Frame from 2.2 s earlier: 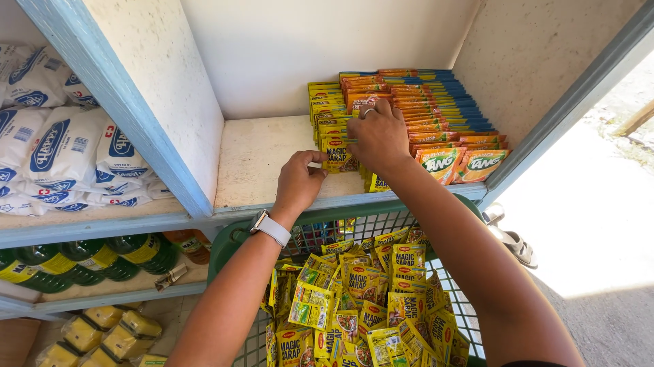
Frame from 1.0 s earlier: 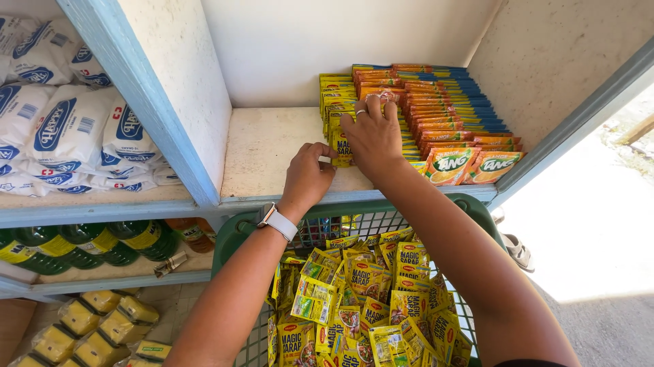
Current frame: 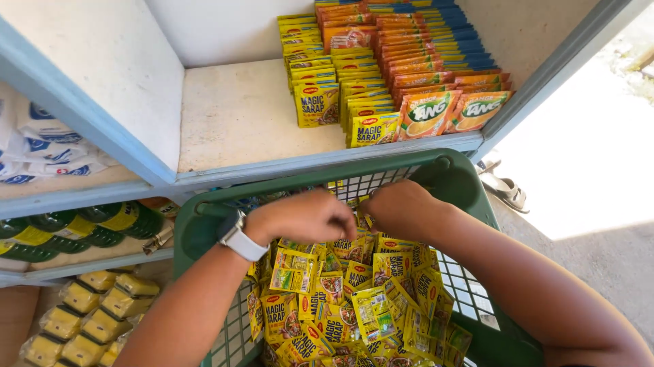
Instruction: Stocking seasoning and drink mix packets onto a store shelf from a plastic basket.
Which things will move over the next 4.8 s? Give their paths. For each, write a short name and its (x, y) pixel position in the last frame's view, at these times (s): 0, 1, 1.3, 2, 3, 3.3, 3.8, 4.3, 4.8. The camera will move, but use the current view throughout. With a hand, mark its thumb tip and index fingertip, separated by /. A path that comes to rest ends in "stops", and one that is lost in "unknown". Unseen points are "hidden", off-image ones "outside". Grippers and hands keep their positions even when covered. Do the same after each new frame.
yellow Magic Sarap sachet: hidden (364, 240) (347, 246) (342, 139) (315, 111) (316, 111) (315, 111) (312, 113) (319, 106)
left hand: (340, 237)/(349, 238) (354, 252)/(352, 237) (357, 237)/(350, 225) (327, 150)/(324, 137) (299, 127)/(286, 106) (298, 130)/(286, 107) (300, 133)/(287, 109) (301, 133)/(289, 113) (295, 120)/(278, 109)
right hand: (376, 235)/(371, 218) (386, 254)/(374, 227) (369, 249)/(382, 231) (359, 159)/(375, 152) (327, 108)/(333, 88) (327, 106)/(332, 85) (329, 122)/(319, 78) (326, 93)/(314, 75) (328, 121)/(319, 75)

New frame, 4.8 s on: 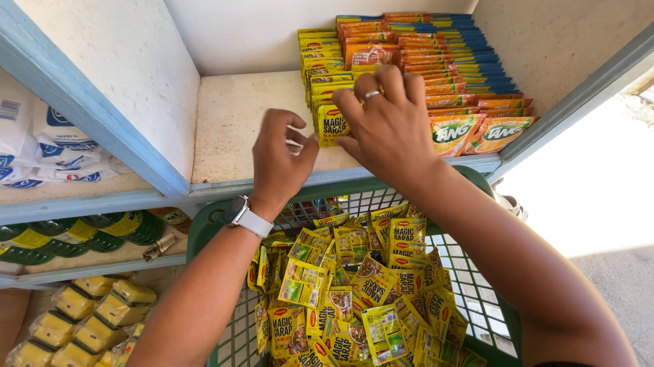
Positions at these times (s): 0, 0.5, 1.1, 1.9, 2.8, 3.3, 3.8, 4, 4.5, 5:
yellow Magic Sarap sachet: hidden hidden hidden (366, 176) (369, 184) (348, 150) (355, 194) (363, 205) (370, 215) (368, 217)
left hand: (316, 137)/(300, 125) (372, 257)/(368, 258) (363, 243)/(367, 241) (353, 174)/(356, 166) (364, 201)/(360, 188) (340, 154)/(346, 137) (347, 169)/(352, 155) (360, 183)/(367, 170) (361, 189)/(372, 182) (361, 190)/(372, 185)
right hand: (350, 139)/(345, 95) (372, 213)/(386, 225) (377, 224)/(382, 222) (396, 189)/(384, 156) (376, 199)/(375, 174) (375, 143)/(376, 138) (374, 169)/(371, 163) (383, 178)/(374, 173) (391, 176)/(375, 182) (381, 189)/(370, 187)

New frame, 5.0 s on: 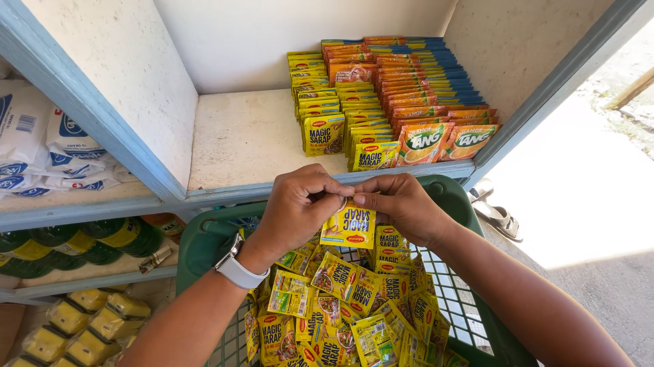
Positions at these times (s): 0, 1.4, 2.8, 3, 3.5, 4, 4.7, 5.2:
yellow Magic Sarap sachet: (348, 222) (353, 219) (346, 220) (345, 219) (345, 226) (345, 220) (352, 178) (324, 125)
left hand: (340, 197)/(350, 192) (345, 191)/(344, 187) (350, 200)/(351, 191) (348, 198)/(350, 190) (345, 199)/(342, 193) (344, 197)/(341, 191) (342, 193)/(336, 182) (305, 128)/(300, 117)
right hand: (360, 197)/(352, 196) (360, 196)/(360, 198) (374, 183)/(359, 194) (368, 188)/(355, 191) (358, 199)/(356, 193) (361, 204)/(357, 196) (380, 168)/(376, 163) (337, 108)/(342, 103)

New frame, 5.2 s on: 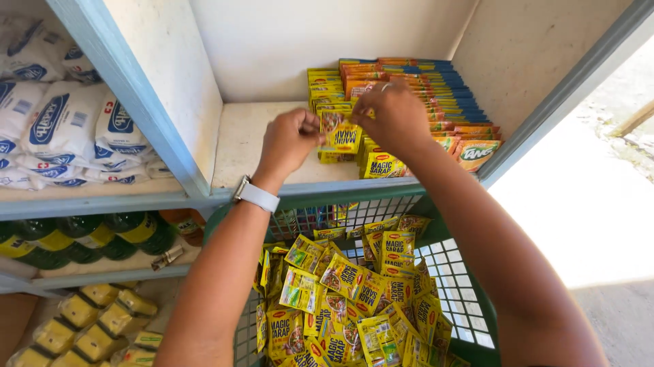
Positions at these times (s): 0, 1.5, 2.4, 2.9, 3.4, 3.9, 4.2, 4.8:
yellow Magic Sarap sachet: (339, 131) (340, 145) (343, 146) (343, 146) (343, 146) (343, 146) (343, 146) hidden
yellow Magic Sarap sachet: hidden hidden hidden hidden (384, 238) (376, 235) (365, 181) (344, 153)
left hand: (321, 133)/(318, 123) (322, 155)/(312, 143) (360, 265)/(362, 260) (349, 270)/(368, 266) (344, 256)/(376, 252) (359, 233)/(358, 215) (346, 188)/(349, 180) (332, 156)/(319, 143)
right hand: (353, 116)/(358, 112) (354, 139)/(359, 126) (400, 285)/(391, 276) (402, 271)/(393, 264) (401, 249)/(385, 206) (395, 237)/(388, 221) (387, 183)/(381, 175) (353, 138)/(353, 136)

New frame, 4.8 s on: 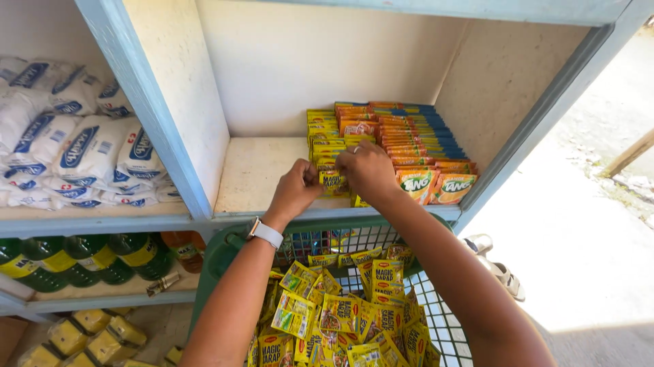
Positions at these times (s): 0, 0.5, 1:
right hand: (341, 169)/(340, 168) (340, 191)/(329, 162) (336, 191)/(326, 149)

